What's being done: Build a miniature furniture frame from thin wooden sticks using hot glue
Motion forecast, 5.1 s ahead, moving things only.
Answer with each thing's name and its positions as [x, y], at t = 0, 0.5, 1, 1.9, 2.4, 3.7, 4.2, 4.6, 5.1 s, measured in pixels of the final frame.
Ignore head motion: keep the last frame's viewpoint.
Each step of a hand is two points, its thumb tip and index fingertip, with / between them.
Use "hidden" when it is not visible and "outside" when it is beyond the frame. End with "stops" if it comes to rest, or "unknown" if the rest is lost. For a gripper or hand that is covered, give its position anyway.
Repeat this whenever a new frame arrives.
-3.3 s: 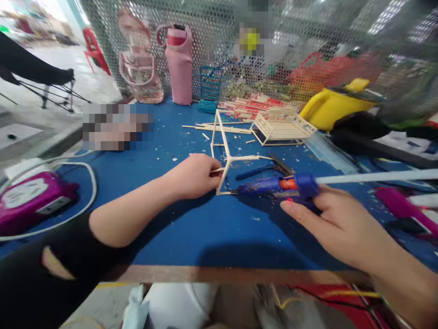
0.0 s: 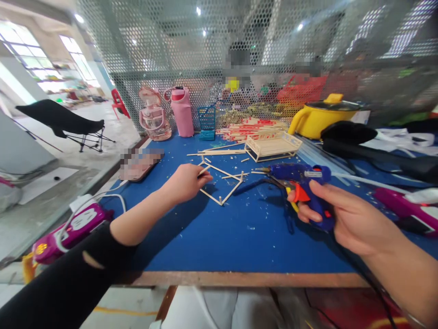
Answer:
blue hot glue gun: [302, 175] [322, 178] [354, 196] [319, 233] [288, 218] [284, 217] [284, 215] [283, 218] [298, 213]
rectangular wooden stick frame: [219, 182] [217, 187] [206, 175] [222, 201] [218, 200] [217, 201] [216, 200] [216, 198] [223, 190]
thin wooden stick: [203, 171] [226, 167] [189, 150] [211, 177] [212, 178] [212, 178] [213, 178] [213, 178] [223, 173]
left hand: [211, 180]/[209, 183] [221, 173]/[222, 173] [196, 159]/[195, 159] [216, 173]/[223, 172] [216, 173]/[224, 170] [217, 173]/[225, 171] [217, 173]/[225, 171] [217, 173]/[225, 171] [215, 167]/[228, 167]
right hand: [305, 181]/[296, 198] [326, 187]/[314, 201] [354, 210]/[350, 243] [313, 249]/[302, 248] [288, 235]/[288, 237] [284, 232]/[302, 250] [283, 230]/[291, 238] [283, 233]/[292, 243] [298, 227]/[299, 239]

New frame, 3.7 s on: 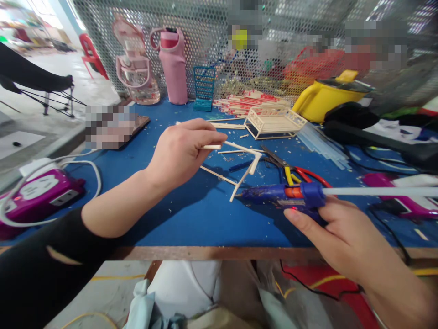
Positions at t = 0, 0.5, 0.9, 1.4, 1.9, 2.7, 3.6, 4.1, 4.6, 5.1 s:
blue hot glue gun: [286, 195] [287, 192] [285, 195] [305, 191] [341, 181] [286, 196] [373, 184] [366, 187] [361, 189] [385, 191]
rectangular wooden stick frame: [228, 164] [228, 163] [228, 162] [227, 160] [208, 188] [204, 185] stops
thin wooden stick: [211, 147] [212, 147] [212, 147] [223, 143] [218, 160] [221, 163] [237, 159] [236, 163] [235, 165] [238, 160]
left hand: [218, 140]/[227, 140] [218, 141]/[227, 140] [218, 141]/[227, 140] [215, 135]/[230, 137] [214, 166]/[211, 172] [223, 164]/[218, 171] [239, 161]/[248, 160] [243, 167]/[241, 168] [242, 169]/[241, 169] [244, 165]/[244, 164]
right hand: [285, 210]/[300, 227] [286, 207]/[289, 215] [285, 210]/[289, 220] [304, 204]/[299, 216] [330, 196]/[310, 194] [293, 204]/[287, 187] [342, 199]/[320, 196] [336, 205]/[314, 199] [332, 207]/[315, 203] [345, 207]/[332, 213]

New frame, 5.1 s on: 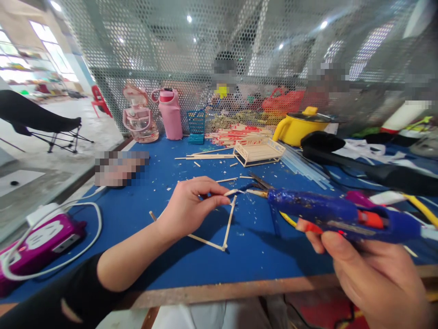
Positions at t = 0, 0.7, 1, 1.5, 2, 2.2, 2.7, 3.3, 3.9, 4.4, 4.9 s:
blue hot glue gun: [339, 217] [313, 252] [310, 265] [309, 264] [332, 251] [331, 159] [273, 153] [269, 160] stops
thin wooden stick: [224, 194] [222, 188] [224, 189] [224, 190] [226, 189] [229, 189] [225, 210] [231, 225] stops
left hand: [230, 199]/[230, 197] [227, 175]/[222, 187] [226, 176]/[222, 188] [225, 176]/[222, 189] [231, 176]/[226, 189] [236, 178]/[231, 189] [239, 200]/[228, 209] [243, 216]/[233, 226] [247, 218]/[235, 228] [246, 220]/[232, 231] [221, 260]/[212, 234]
right hand: [315, 232]/[308, 238] [298, 255]/[299, 235] [297, 263]/[298, 241] [295, 267]/[300, 242] [307, 246]/[314, 224] [325, 171]/[335, 148] [286, 163]/[278, 144] [248, 201]/[240, 200] [243, 208]/[234, 206] [244, 210]/[233, 204] [256, 202]/[239, 187]

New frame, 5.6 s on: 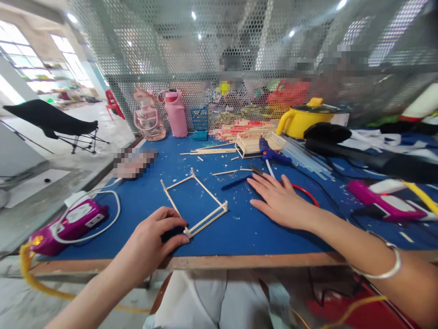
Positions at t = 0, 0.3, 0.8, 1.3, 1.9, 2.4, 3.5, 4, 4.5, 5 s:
rectangular wooden stick frame: [195, 202] [210, 187] [212, 181] [212, 181] [212, 180] [212, 181] [216, 178] stops
thin wooden stick: [206, 218] [218, 199] [213, 196] [212, 195] [212, 195] [211, 196] hidden hidden [219, 195] [219, 194]
left hand: [190, 235]/[189, 225] [189, 208]/[199, 201] [191, 199]/[199, 183] [202, 199]/[199, 199] [202, 198]/[202, 200] [202, 198]/[201, 200] [233, 193]/[233, 197] [233, 195]/[233, 198] [201, 197]/[198, 188] [203, 196]/[202, 198]
right hand: [252, 199]/[248, 179] [258, 193]/[259, 176] [220, 193]/[216, 190] [215, 193]/[215, 198] [216, 193]/[214, 198] [216, 193]/[214, 200] [240, 195]/[238, 198] [240, 194]/[237, 197] [238, 196]/[238, 195] [236, 194]/[236, 198]

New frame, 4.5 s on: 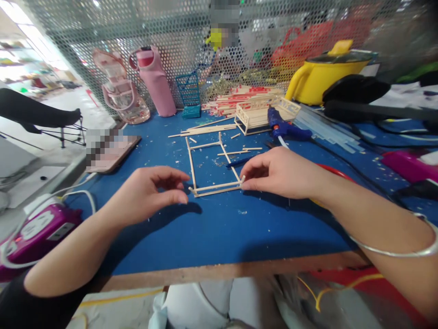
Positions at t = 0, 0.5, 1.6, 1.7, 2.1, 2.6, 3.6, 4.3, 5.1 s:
left hand: [193, 192]/[190, 180] [196, 190]/[197, 191] [200, 193]/[197, 191] [200, 193]/[197, 191] [198, 195]/[196, 173] [167, 193]/[158, 174] unknown
right hand: [242, 185]/[242, 183] [240, 182]/[240, 187] [241, 182]/[240, 185] [240, 182]/[239, 185] [253, 180]/[236, 177] [248, 168]/[254, 169] unknown

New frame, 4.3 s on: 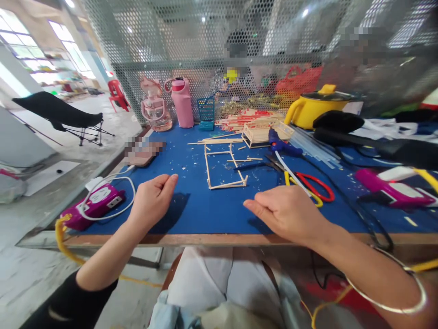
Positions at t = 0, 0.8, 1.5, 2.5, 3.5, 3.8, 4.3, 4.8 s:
thin wooden stick: [228, 185] [228, 185] [218, 185] [217, 181] [239, 182] [239, 182] [240, 181] [228, 182]
left hand: [177, 178]/[172, 195] [339, 307]/[356, 279] [213, 191]/[213, 184] [211, 184]/[212, 183] [240, 186]/[237, 182] [238, 181]/[234, 186] [239, 181]/[238, 182] [196, 189]/[205, 172]
right hand: [245, 201]/[259, 213] [293, 183]/[307, 150] [224, 182]/[228, 189] [222, 183]/[222, 185] [246, 185]/[245, 185] stops

